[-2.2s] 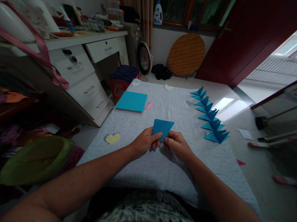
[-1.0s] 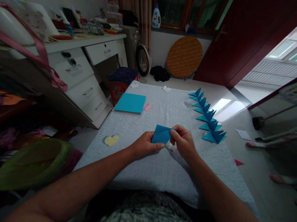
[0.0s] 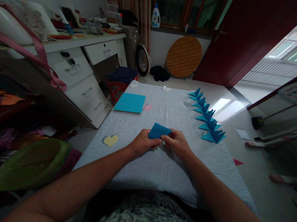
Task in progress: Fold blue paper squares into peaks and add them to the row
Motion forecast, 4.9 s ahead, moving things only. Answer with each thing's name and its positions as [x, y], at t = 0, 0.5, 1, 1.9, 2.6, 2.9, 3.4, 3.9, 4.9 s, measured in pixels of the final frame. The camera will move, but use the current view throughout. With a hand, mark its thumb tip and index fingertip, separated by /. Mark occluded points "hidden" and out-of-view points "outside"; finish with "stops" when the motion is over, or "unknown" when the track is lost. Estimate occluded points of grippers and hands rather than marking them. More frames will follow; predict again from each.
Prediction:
partly folded blue origami paper: [159, 131] [160, 131] [162, 133] [148, 177] [147, 176] [148, 176] [161, 144] [163, 138] [165, 138]
left hand: [164, 142]/[160, 142] [163, 142]/[157, 146] [154, 134]/[160, 132] [157, 171]/[164, 153] [159, 143]/[158, 141] [158, 142]/[158, 140] [154, 130]/[159, 134] [159, 142]/[158, 132] [162, 141]/[155, 146]
right hand: [160, 136]/[162, 138] [169, 129]/[171, 135] [171, 131]/[164, 138] [162, 134]/[163, 138] [155, 178]/[152, 163] [156, 174]/[153, 164] [163, 144]/[160, 141] [162, 139]/[161, 139] [159, 137]/[162, 137]

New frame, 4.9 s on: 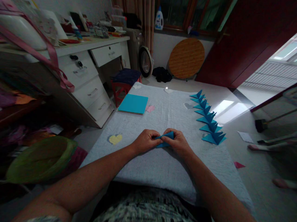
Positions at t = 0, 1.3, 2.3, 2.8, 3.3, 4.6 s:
partly folded blue origami paper: [166, 138] [161, 130] [160, 130] [161, 131] stops
left hand: [164, 141]/[157, 145] [161, 137]/[160, 133] [160, 135]/[158, 125] [158, 134]/[159, 130] [160, 138]/[160, 136] [160, 140]/[159, 141]
right hand: [161, 137]/[164, 138] [163, 135]/[164, 135] [167, 135]/[166, 126] [167, 135]/[166, 128] [167, 134]/[167, 132] [166, 136]/[164, 134]

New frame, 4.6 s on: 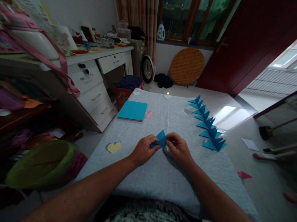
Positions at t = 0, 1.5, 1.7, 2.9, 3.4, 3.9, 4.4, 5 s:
left hand: [161, 146]/[160, 148] [159, 144]/[161, 144] [159, 143]/[159, 142] [161, 142]/[160, 143] [162, 143]/[160, 142] [161, 142]/[157, 133] [162, 145]/[159, 146] [164, 146]/[159, 150]
right hand: [167, 142]/[164, 140] [167, 141]/[163, 140] [167, 144]/[160, 139] [166, 142]/[163, 142] [165, 143]/[164, 144] [163, 143]/[165, 138] [164, 142]/[165, 146] [164, 142]/[168, 134]

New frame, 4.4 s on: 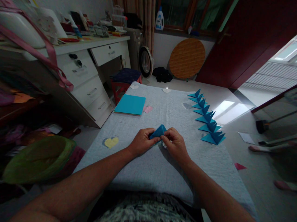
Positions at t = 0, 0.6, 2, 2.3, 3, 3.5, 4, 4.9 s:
left hand: [161, 139]/[158, 140] [163, 140]/[158, 144] [158, 133]/[155, 123] [160, 136]/[160, 135] [159, 134]/[160, 134] [158, 137]/[159, 137] [160, 135]/[159, 136] [160, 138]/[158, 138]
right hand: [162, 136]/[164, 140] [163, 136]/[167, 128] [166, 136]/[162, 130] [166, 135]/[164, 132] [167, 132]/[168, 132] [166, 133]/[167, 135] [166, 135]/[166, 134] [165, 138]/[158, 134]

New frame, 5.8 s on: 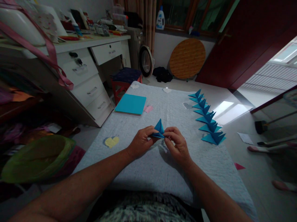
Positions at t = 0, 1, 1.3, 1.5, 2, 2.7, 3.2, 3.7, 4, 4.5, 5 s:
partly folded blue origami paper: [158, 131] [163, 139] [164, 142] [165, 143] [165, 143] [163, 140] [164, 140] [164, 142] [164, 143] [165, 142] [158, 134]
left hand: [160, 137]/[161, 139] [161, 147]/[165, 149] [160, 149]/[163, 151] [159, 150]/[162, 152] [160, 151]/[162, 153] [163, 148]/[163, 149] [162, 148]/[165, 150] [163, 149]/[166, 151] [164, 150]/[165, 152] [164, 150]/[164, 152] [162, 142]/[160, 141]
right hand: [166, 139]/[162, 139] [164, 136]/[167, 135] [168, 136]/[167, 138] [169, 137]/[167, 138] [172, 133]/[169, 135] [163, 138]/[166, 142] [165, 137]/[168, 143] [168, 135]/[170, 142] [168, 135]/[170, 141] [173, 131]/[173, 137] [168, 141]/[168, 137]

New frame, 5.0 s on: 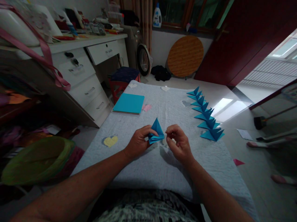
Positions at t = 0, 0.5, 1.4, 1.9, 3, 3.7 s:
partly folded blue origami paper: [156, 132] [156, 131] [155, 130] [155, 132] [156, 132] [160, 144]
left hand: [161, 140]/[158, 139] [161, 139]/[159, 139] [160, 137]/[159, 137] [161, 137]/[158, 134] [160, 137]/[159, 138] [164, 150]/[158, 151]
right hand: [167, 138]/[167, 135] [163, 139]/[161, 138] [162, 137]/[163, 133] [160, 139]/[161, 131] [161, 137]/[163, 140] [163, 135]/[166, 138]

